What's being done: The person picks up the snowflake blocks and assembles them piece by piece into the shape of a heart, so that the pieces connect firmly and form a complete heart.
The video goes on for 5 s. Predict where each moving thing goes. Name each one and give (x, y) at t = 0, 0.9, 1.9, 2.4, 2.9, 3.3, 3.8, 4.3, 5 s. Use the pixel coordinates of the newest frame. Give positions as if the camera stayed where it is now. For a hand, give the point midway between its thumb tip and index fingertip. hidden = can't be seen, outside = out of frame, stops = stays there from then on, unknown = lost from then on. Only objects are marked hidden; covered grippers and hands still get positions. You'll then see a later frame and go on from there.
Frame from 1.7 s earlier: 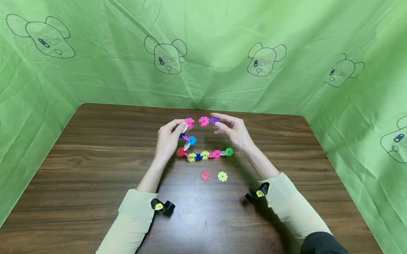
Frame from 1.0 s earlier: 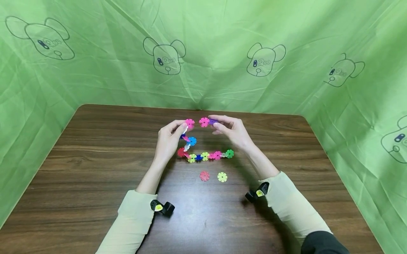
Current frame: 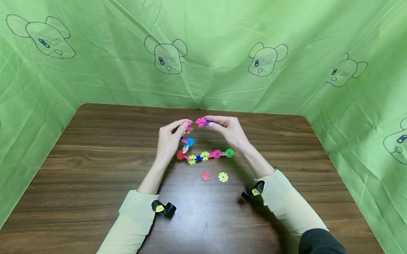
yellow snowflake block: (223, 177) (223, 177) (222, 177) (223, 175) (225, 162) (228, 139) (225, 127) (224, 125) (221, 125)
right hand: (206, 120) (218, 141) (218, 176) (218, 178) (223, 162) (227, 138) (225, 126) (224, 123) (221, 122)

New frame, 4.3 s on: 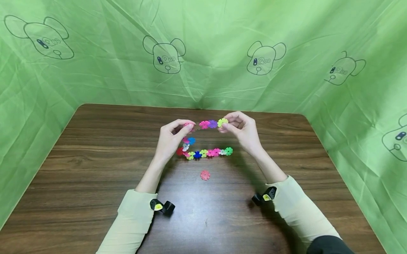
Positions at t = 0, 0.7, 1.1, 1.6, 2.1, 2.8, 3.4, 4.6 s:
right hand: (223, 122) (220, 121) (219, 121) (219, 121) (218, 120) (216, 117) (220, 116) (202, 172)

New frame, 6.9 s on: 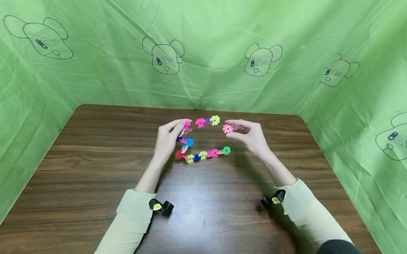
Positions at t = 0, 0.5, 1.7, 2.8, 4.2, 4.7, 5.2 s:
coral red snowflake block: (228, 129) (227, 123) (223, 125) stops
left hand: (186, 121) (187, 121) (194, 123) (209, 128) stops
right hand: (226, 128) (226, 121) (222, 121) (219, 124) (222, 136) (220, 158) (219, 159)

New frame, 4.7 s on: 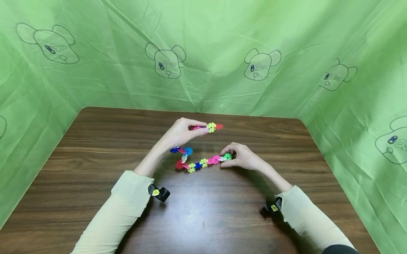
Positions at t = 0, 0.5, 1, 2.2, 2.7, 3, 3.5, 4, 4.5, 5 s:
multicolored snowflake block chain: (196, 150) (197, 151) (196, 152) (211, 147) stops
yellow snowflake block: (211, 128) (212, 128) (209, 128) (204, 128) (207, 129) (206, 130) (206, 130) (204, 131) stops
coral red snowflake block: (219, 127) (220, 127) (217, 126) (210, 121) (212, 123) (211, 124) (211, 125) stops
purple snowflake block: (204, 127) (204, 127) (201, 129) hidden hidden hidden hidden hidden (197, 137) (196, 137)
right hand: (220, 161) (220, 161) (219, 149) (218, 123) (219, 123) (219, 123) (218, 124) (216, 125) (218, 119) (219, 120)

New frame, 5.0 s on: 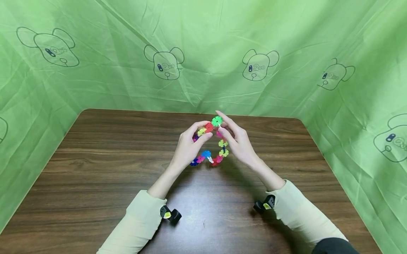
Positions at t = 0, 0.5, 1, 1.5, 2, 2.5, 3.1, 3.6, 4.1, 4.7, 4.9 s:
multicolored snowflake block chain: (209, 146) (209, 147) (209, 147) (209, 147) (209, 148) (209, 149) (209, 150) (207, 148) (205, 142) (205, 133) (203, 130)
yellow snowflake block: (202, 132) (201, 131) (201, 131) (201, 131) (200, 131) (200, 131) (200, 133) (199, 132) (194, 124) stops
coral red snowflake block: (209, 128) (208, 128) (208, 127) (208, 127) (207, 127) (208, 127) (207, 131) (205, 127) (200, 119) (202, 118) (199, 124)
purple snowflake block: (195, 138) (194, 137) (195, 138) (194, 137) hidden hidden hidden hidden hidden (193, 127) (191, 128)
left hand: (210, 129) (210, 128) (209, 129) (209, 128) (208, 128) (210, 129) (209, 131) (208, 128) (202, 120) (187, 117) (185, 120)
right hand: (217, 120) (216, 121) (216, 121) (215, 122) (214, 121) (214, 122) (212, 126) (213, 122) (214, 132) stops

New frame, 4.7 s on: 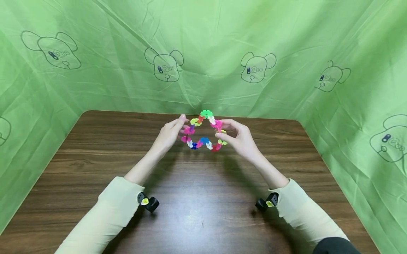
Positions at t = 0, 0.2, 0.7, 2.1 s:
multicolored snowflake block chain: (204, 133) (202, 131) (202, 139) (203, 151)
yellow snowflake block: (195, 122) (193, 124) (191, 142) (196, 163)
coral red snowflake block: (201, 119) (198, 125) (197, 143) (200, 168)
purple snowflake block: (192, 128) (190, 129) (189, 136) (193, 158)
left hand: (186, 118) (185, 121) (188, 129) (188, 141)
right hand: (215, 129) (214, 131) (212, 143) (215, 142)

